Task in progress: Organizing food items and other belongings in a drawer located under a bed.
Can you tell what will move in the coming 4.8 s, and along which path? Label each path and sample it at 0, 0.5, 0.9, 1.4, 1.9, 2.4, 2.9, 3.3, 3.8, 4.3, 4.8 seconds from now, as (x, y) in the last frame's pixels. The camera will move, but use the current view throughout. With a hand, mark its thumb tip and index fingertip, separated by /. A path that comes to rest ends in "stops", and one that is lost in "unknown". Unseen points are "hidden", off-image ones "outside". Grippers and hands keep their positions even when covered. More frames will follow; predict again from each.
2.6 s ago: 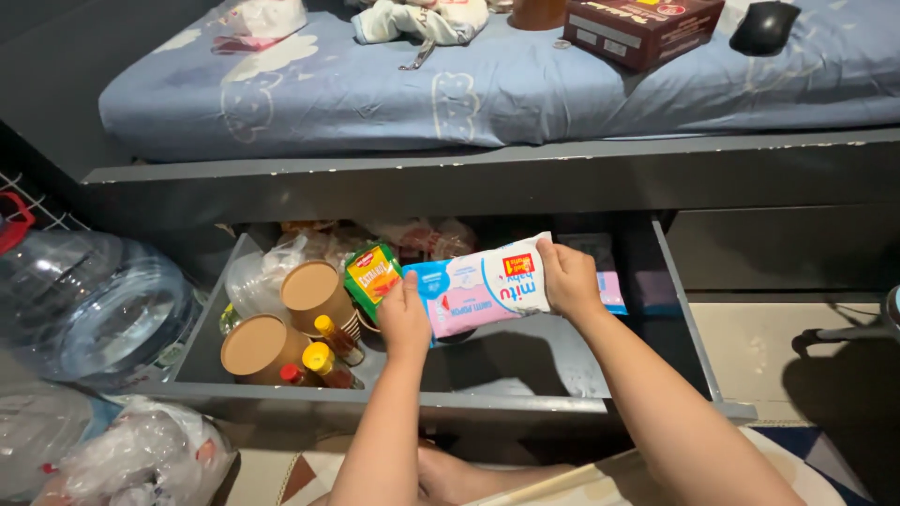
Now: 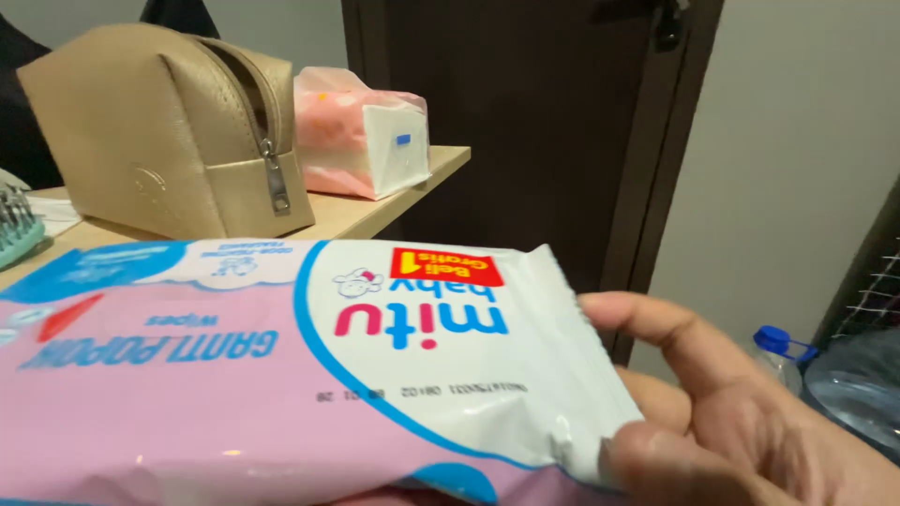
pink and white baby wipes pack: (295, 372) (229, 267) hidden hidden hidden hidden hidden hidden hidden hidden hidden
right hand: (630, 434)/(591, 341) (244, 280)/(242, 333) unknown

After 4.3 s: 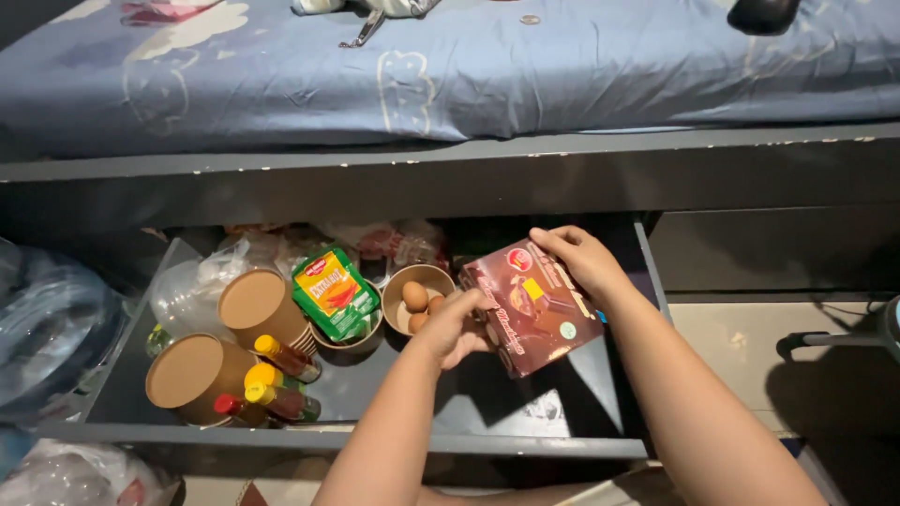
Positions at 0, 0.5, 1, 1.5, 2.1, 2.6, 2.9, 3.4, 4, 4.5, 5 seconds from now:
maroon cardboard pastry box: (532, 305) (487, 267) (498, 279) (499, 287) (502, 282) (502, 272) (513, 266) (518, 269) (518, 273) (511, 283) (508, 284)
left hand: (485, 297)/(495, 291) (466, 284)/(474, 275) (473, 290)/(477, 294) (478, 290)/(481, 281) (476, 286)/(466, 273) (482, 295)/(439, 250) (493, 312)/(484, 282) (492, 308)/(486, 281) (490, 303)/(483, 300) (489, 310)/(481, 311) (490, 310)/(480, 311)
right hand: (536, 235)/(538, 249) (490, 305)/(505, 223) (482, 309)/(491, 228) (485, 297)/(500, 224) (493, 300)/(541, 235) (487, 300)/(546, 213) (501, 268)/(568, 217) (513, 259)/(546, 262) (517, 260)/(544, 259) (516, 268)/(541, 268) (517, 265)/(532, 270)

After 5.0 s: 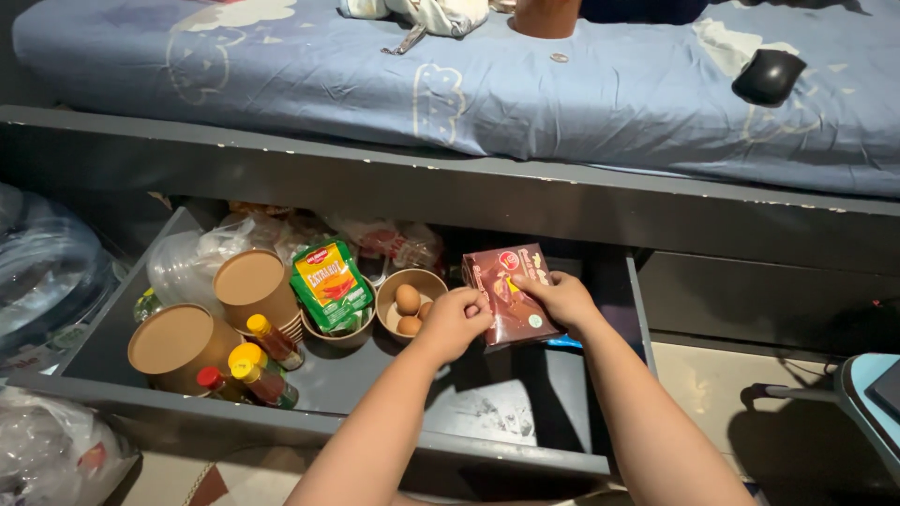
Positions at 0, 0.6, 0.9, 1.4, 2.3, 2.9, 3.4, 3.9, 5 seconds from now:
maroon cardboard pastry box: (512, 294) (514, 294) (517, 290) (514, 287) (493, 286) (501, 290) (502, 284) (500, 285) (482, 265)
left hand: (489, 318)/(479, 318) (477, 301)/(480, 298) (489, 317)/(485, 309) (475, 296)/(474, 300) (474, 298)/(468, 291) (467, 299)/(466, 289) (451, 295)/(465, 290) (448, 297)/(465, 286) (449, 279)/(470, 272)
right hand: (519, 278)/(531, 286) (518, 276)/(529, 287) (521, 275)/(537, 285) (526, 267)/(525, 283) (501, 301)/(525, 251) (535, 292)/(530, 247) (629, 246)/(584, 249) (627, 255)/(583, 253) (521, 287)/(528, 234)

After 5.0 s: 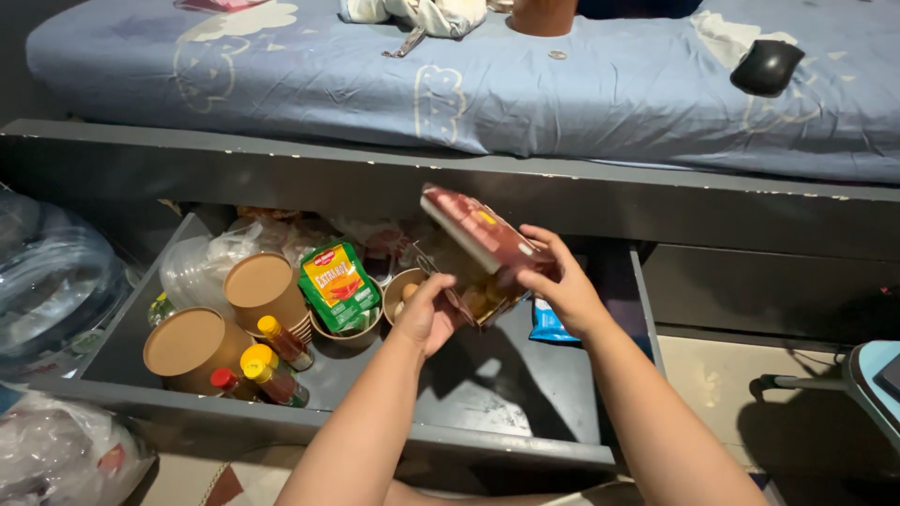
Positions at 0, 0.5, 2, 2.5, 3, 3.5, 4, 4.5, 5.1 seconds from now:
maroon cardboard pastry box: (481, 264) (509, 271) (488, 283) (486, 285) (490, 283) (478, 284) (474, 286) (478, 280) (473, 277)
left hand: (449, 278)/(470, 271) (423, 255)/(471, 269) (434, 260)/(420, 260) (420, 257)/(450, 262) (418, 253)/(449, 264) (415, 256)/(442, 256) (409, 252)/(440, 257) (426, 256)/(451, 259) (419, 259)/(446, 261)
right hand: (520, 284)/(526, 232) (588, 232)/(543, 228) (540, 264)/(519, 247) (544, 260)/(522, 238) (551, 266)/(533, 225) (547, 270)/(516, 236) (543, 275)/(514, 240) (549, 252)/(519, 233) (526, 280)/(514, 240)

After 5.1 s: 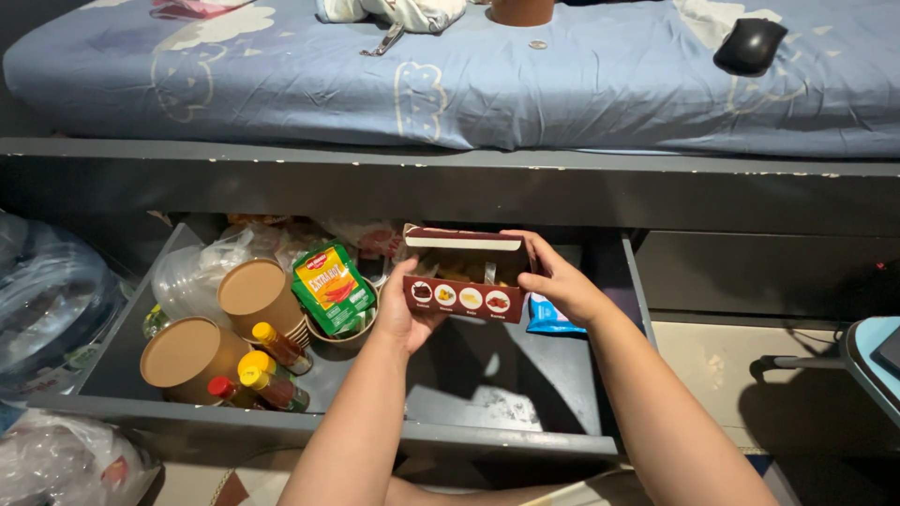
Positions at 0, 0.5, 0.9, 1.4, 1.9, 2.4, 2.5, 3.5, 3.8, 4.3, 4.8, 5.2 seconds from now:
left hand: (410, 259)/(439, 259) (407, 260)/(436, 256) (399, 249)/(436, 248) (413, 258)/(436, 254) (409, 256)/(436, 253) (408, 253)/(435, 253) (402, 250)/(420, 253) (389, 251)/(409, 253) (385, 251)/(406, 250) (394, 250)/(409, 250) (402, 251)/(413, 258) (394, 251)/(409, 252)
right hand: (519, 277)/(505, 235) (535, 274)/(505, 236) (535, 266)/(506, 235) (538, 269)/(507, 238) (550, 261)/(505, 245) (544, 248)/(519, 224) (537, 252)/(533, 225) (508, 281)/(507, 271) (511, 273)/(500, 264) (530, 270)/(529, 261) (510, 274)/(509, 267) (514, 266)/(505, 275)

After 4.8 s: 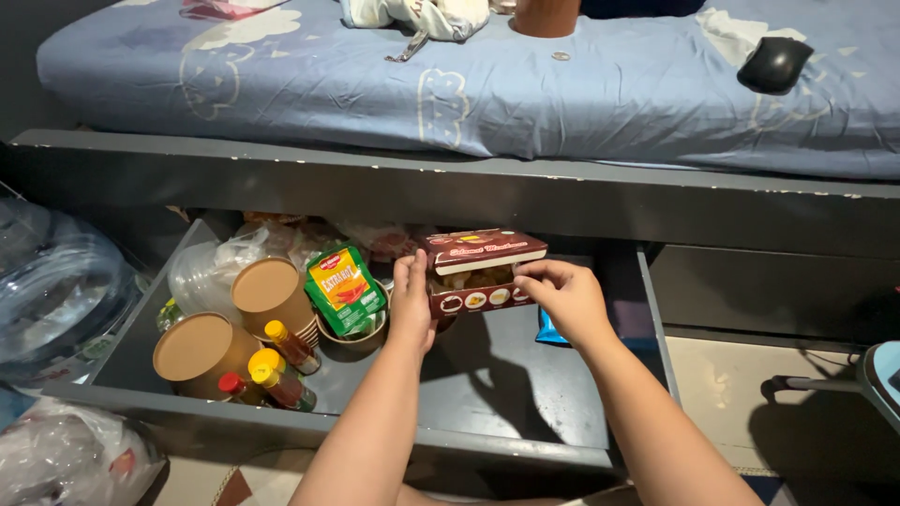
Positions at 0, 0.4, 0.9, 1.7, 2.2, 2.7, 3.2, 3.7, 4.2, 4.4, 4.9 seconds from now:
left hand: (415, 253)/(425, 261) (408, 253)/(422, 255) (416, 256)/(424, 264) (421, 257)/(429, 264) (426, 259)/(432, 266) (418, 255)/(432, 257) (437, 261)/(447, 257) (431, 267)/(457, 262) (435, 272)/(445, 265) stops
right hand: (522, 281)/(521, 274) (526, 273)/(516, 282) (513, 289)/(532, 291) (504, 321)/(466, 283) (501, 318)/(468, 301) (501, 320)/(466, 310) (498, 323)/(470, 319) (494, 319)/(467, 310) (494, 321)/(471, 310) (485, 317)/(468, 297) (484, 328)/(459, 294)

